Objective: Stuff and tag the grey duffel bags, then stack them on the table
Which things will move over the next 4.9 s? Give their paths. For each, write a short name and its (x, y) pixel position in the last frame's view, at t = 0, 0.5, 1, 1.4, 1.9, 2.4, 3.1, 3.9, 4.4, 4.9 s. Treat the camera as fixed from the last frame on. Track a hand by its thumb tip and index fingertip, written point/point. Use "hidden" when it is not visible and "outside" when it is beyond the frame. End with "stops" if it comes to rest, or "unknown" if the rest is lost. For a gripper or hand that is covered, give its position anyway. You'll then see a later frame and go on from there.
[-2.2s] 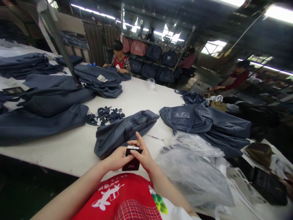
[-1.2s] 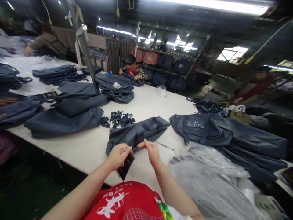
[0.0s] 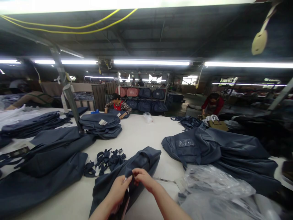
grey duffel bag: (128, 174) (134, 166) (134, 166) (129, 173) (129, 173) (129, 174) (127, 184) (136, 174) (92, 103) (103, 119)
black hang tag with white label: (125, 203) (127, 200) (129, 198) (130, 196) (134, 191) (137, 209) (144, 206) (106, 135) (92, 109) (101, 116)
crumpled white cloth: hidden hidden hidden hidden (120, 202) outside (103, 188) hidden hidden (106, 178)
left hand: (133, 175)/(131, 186) (133, 177)/(133, 187) (133, 176)/(133, 185) (130, 174)/(127, 183) (128, 172)/(129, 182) (130, 183)/(125, 196) (110, 172)/(108, 169) (136, 173)/(134, 176) (67, 93)/(61, 96) (109, 160)/(113, 167)
right hand: (135, 179)/(131, 178) (134, 178)/(134, 179) (134, 177)/(138, 183) (150, 170)/(145, 174) outside/(118, 214) (135, 203)/(133, 201) (142, 213)/(141, 199) unknown

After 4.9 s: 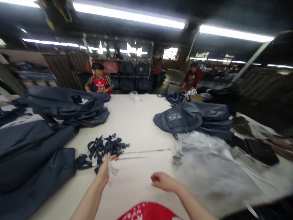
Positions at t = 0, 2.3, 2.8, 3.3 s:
crumpled white cloth: (113, 172) hidden hidden outside
right hand: (154, 186)/(152, 182) (197, 194)/(196, 189) unknown

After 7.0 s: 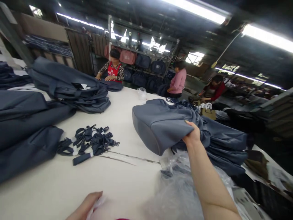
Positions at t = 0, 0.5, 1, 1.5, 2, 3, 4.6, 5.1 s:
grey duffel bag: (165, 124) (166, 162) (121, 185) (115, 195) (113, 193) (114, 188) (112, 193) (116, 185)
crumpled white cloth: (97, 204) (89, 214) (100, 204) (112, 196) (123, 187) (30, 212) (100, 173) (87, 197)
left hand: (107, 190)/(103, 198) (90, 180)/(101, 186) outside outside (134, 198)/(125, 190) (41, 208)/(40, 199) (25, 207)/(36, 184) (78, 166)/(79, 166)

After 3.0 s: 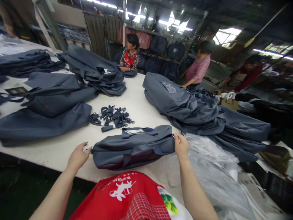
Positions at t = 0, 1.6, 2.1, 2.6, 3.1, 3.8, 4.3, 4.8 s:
grey duffel bag: (134, 148) (129, 147) (129, 145) (124, 134) (120, 134) (114, 133) (123, 139) (127, 140)
crumpled white cloth: (86, 148) (129, 127) (118, 145) hidden hidden (74, 149) hidden hidden
folded grey shoulder strap: hidden hidden hidden (83, 112) (87, 113) (68, 124) (84, 130) (88, 139)
left hand: (92, 147)/(89, 144) (89, 138)/(91, 129) (110, 126)/(111, 128) (107, 129)/(109, 130) (99, 122)/(102, 122) (86, 132)/(89, 136) (100, 149)/(104, 144) (94, 143)/(99, 145)
right hand: (175, 135)/(173, 135) (126, 125)/(125, 125) (118, 146)/(117, 146) unknown

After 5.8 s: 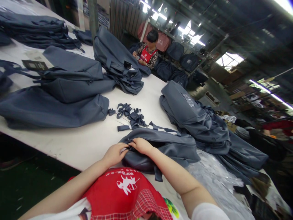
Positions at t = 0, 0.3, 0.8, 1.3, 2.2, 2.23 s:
crumpled white cloth: hidden (123, 148) (119, 148) (115, 149) hidden hidden
left hand: (127, 150)/(129, 148) (126, 150)/(128, 150) (116, 149)/(116, 151) (120, 149)/(119, 151) (130, 151)/(137, 146) (132, 150)/(138, 142)
right hand: (129, 143)/(133, 146) (127, 153)/(129, 154) (128, 150)/(129, 152) (121, 147)/(123, 151) (143, 152)/(149, 147) (143, 151)/(150, 145)

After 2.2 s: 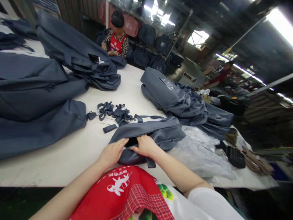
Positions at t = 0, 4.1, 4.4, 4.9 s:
grey duffel bag: (146, 138) (165, 141) stops
crumpled white cloth: hidden (160, 171) (154, 175) (157, 173)
left hand: (120, 149)/(125, 139) (170, 172)/(161, 174) (162, 173)/(155, 177) (165, 171)/(159, 177)

